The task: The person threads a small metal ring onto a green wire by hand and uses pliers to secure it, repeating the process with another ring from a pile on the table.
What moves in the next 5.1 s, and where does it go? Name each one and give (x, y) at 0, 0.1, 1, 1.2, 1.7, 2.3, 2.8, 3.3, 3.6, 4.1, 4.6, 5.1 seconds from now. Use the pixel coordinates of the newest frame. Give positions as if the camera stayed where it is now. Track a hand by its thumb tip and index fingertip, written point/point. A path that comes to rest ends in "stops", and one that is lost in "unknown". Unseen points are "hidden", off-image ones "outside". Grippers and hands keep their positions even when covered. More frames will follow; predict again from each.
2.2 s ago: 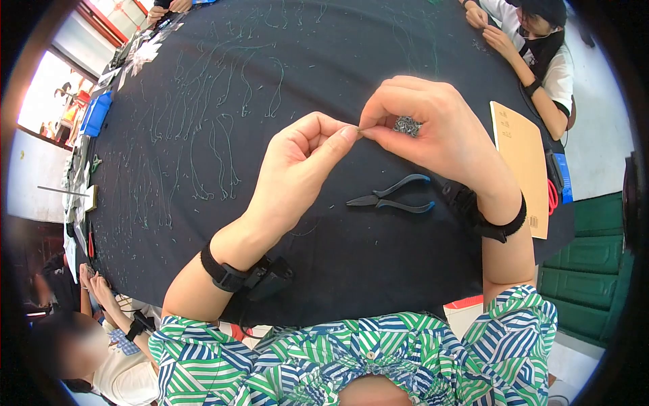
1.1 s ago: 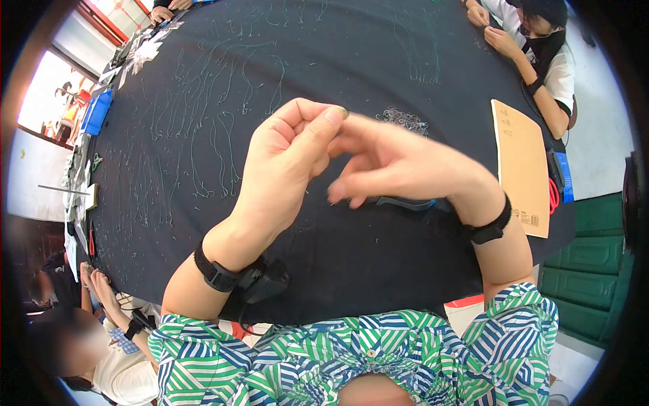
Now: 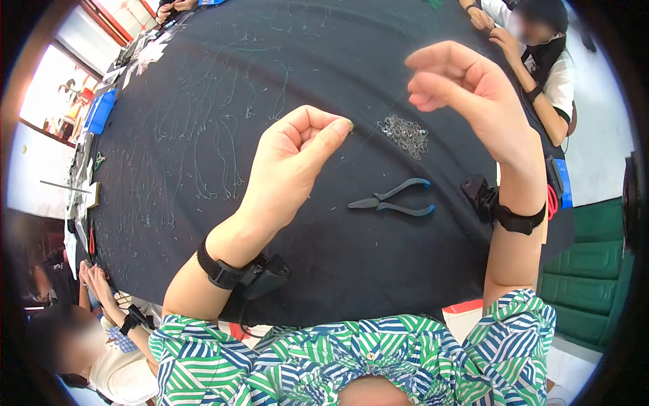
green wire with small metal rings: (354, 129) (357, 130) (375, 135) (376, 139) (376, 142) (376, 131) (376, 135) (376, 138) (367, 138) (360, 134) stops
left hand: (343, 124)/(345, 128) (350, 126)/(350, 131) (362, 141)/(367, 141) (366, 143)/(365, 145) (363, 145)/(364, 145) (360, 137)/(365, 136) (362, 139)/(366, 134) (363, 137)/(365, 138) (356, 137)/(354, 140) (355, 133)/(353, 138) (359, 139)/(352, 143) (354, 136)/(349, 137)
right hand: (423, 76)/(408, 66) (420, 84)/(406, 66) (396, 130)/(398, 125) (398, 135)/(401, 129) (395, 140)/(396, 131) (396, 122)/(403, 120) (393, 133)/(400, 130) (392, 140)/(395, 135) (389, 141)/(396, 127) (371, 145)/(374, 138) (378, 140)/(379, 130) (379, 129)/(367, 130)

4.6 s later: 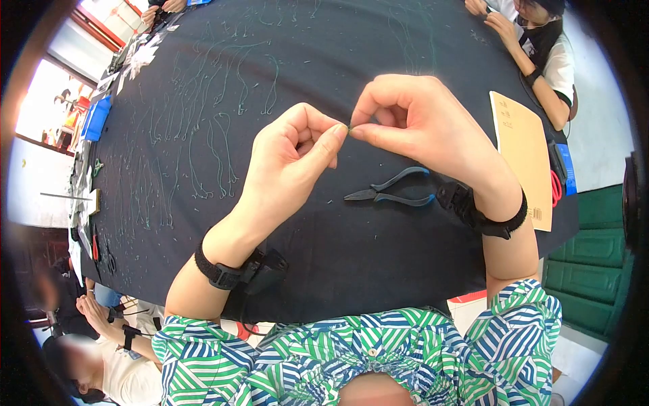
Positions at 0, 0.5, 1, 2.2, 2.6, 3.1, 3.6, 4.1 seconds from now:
green wire with small metal rings: (350, 129) (349, 124) (336, 119) (317, 109) (323, 105) (337, 114) (325, 111) (339, 112)
left hand: (344, 131)/(339, 135) (339, 127)/(334, 129) (327, 115)/(329, 120) (306, 98)/(300, 103) (313, 105)/(306, 109) (332, 122)/(324, 126) (317, 103)/(309, 111) (328, 118)/(319, 123)
right hand: (365, 130)/(366, 119) (363, 119)/(353, 120) (340, 121)/(336, 128) (343, 122)/(345, 117) (348, 117)/(352, 106) (339, 107)/(340, 113) (338, 133)/(346, 130) (352, 104)/(354, 94)

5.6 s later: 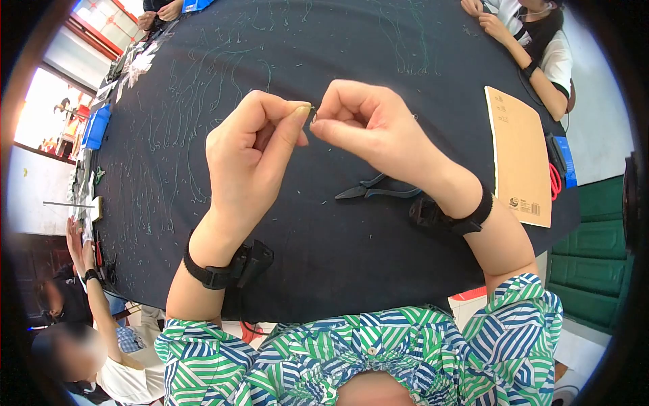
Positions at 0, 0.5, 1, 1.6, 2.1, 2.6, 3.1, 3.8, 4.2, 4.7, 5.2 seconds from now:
green wire with small metal rings: (313, 112) (326, 115) (310, 109) (322, 116) (309, 111) (315, 111) (306, 114) (309, 114) (280, 95) (273, 94) (288, 98)
left hand: (302, 113)/(299, 117) (310, 124)/(307, 123) (297, 114)/(294, 113) (306, 122)/(304, 122) (299, 115)/(297, 117) (303, 118)/(300, 122) (302, 117)/(301, 120) (298, 114)/(292, 116) (264, 94)/(277, 96) (261, 90)/(269, 98) (280, 94)/(283, 100)
right hand: (320, 126)/(327, 134) (332, 102)/(335, 95) (322, 132)/(327, 133) (327, 102)/(329, 99) (323, 129)/(329, 124) (322, 103)/(322, 105) (319, 127)/(327, 118) (310, 128)/(314, 135) (311, 198)/(312, 193) (400, 183)/(390, 155) (391, 192)/(390, 182)

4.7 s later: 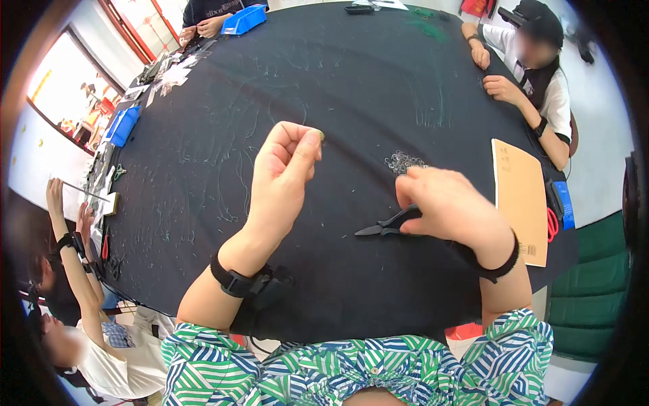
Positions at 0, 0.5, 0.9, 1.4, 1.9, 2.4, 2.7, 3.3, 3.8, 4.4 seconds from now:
blue-handled needle-nose pliers: (393, 225) (387, 228) (391, 179) (377, 156) (375, 156) (460, 111) (488, 103) (391, 195) (380, 214) (380, 214)
green wire with small metal rings: (322, 137) (333, 142) (320, 135) (328, 138) (328, 138) (356, 108) (372, 103) (320, 127) (356, 144) (360, 160)
left hand: (314, 132)/(318, 140) (327, 138)/(327, 142) (315, 134)/(313, 138) (323, 139)/(320, 143) (323, 141)/(320, 144) (307, 130)/(303, 136) (304, 129)/(303, 131) (311, 128)/(309, 131) (342, 152)/(344, 143) (346, 162)/(350, 155)
right hand: (414, 223)/(408, 199) (404, 231)/(405, 222) (399, 188)/(409, 178) (396, 187)/(408, 167) (394, 186)/(412, 170) (465, 125)/(477, 118) (490, 115)/(504, 114) (410, 215)/(418, 198) (377, 185)/(382, 169) (373, 163)/(374, 166)

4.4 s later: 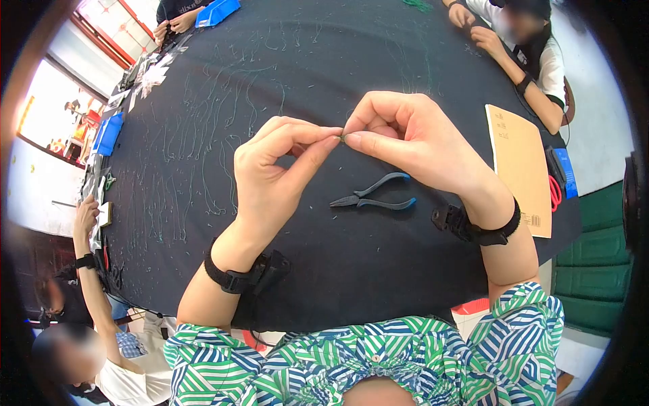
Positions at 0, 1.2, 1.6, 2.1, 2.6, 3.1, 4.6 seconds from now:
green wire with small metal rings: (342, 137) (351, 105) (398, 136) (409, 150) (403, 134) (378, 118) (342, 90)
left hand: (327, 142)/(330, 133) (342, 103)/(346, 108) (391, 131)/(393, 135) (405, 144)/(405, 149) (392, 126)/(394, 131) (368, 115)/(363, 115) (330, 95)/(338, 89)
right hand: (356, 139)/(359, 143) (425, 40)/(439, 49) (475, 83)/(480, 89) (458, 104)/(465, 107) (468, 96)/(474, 100) (406, 98)/(386, 55) (359, 86)/(348, 92)

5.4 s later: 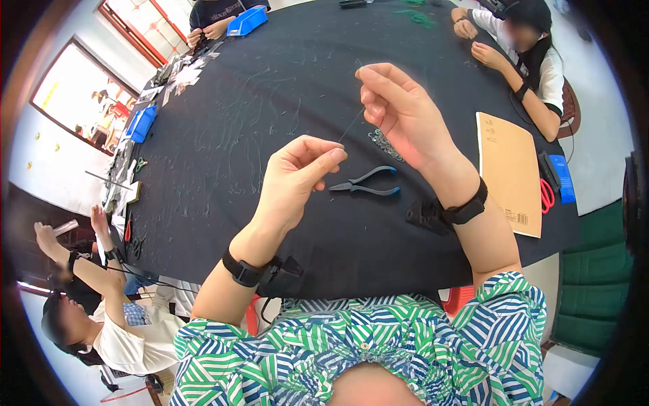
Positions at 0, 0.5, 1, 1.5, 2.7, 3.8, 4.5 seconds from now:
green wire with small metal rings: (352, 124) (351, 117) (367, 128) (345, 122) (334, 138) (213, 139) (212, 125)
left hand: (339, 151)/(339, 147) (327, 142)/(327, 139) (350, 161)/(353, 159) (308, 145)/(306, 144) (326, 134)/(317, 131) (206, 130)/(201, 135) (205, 115)/(203, 115)
right hand: (372, 72)/(360, 75) (384, 72)/(371, 72) (390, 88)/(379, 87) (394, 89)/(385, 93) (341, 147)/(332, 138) (369, 201)/(364, 190) (398, 179)/(398, 172)

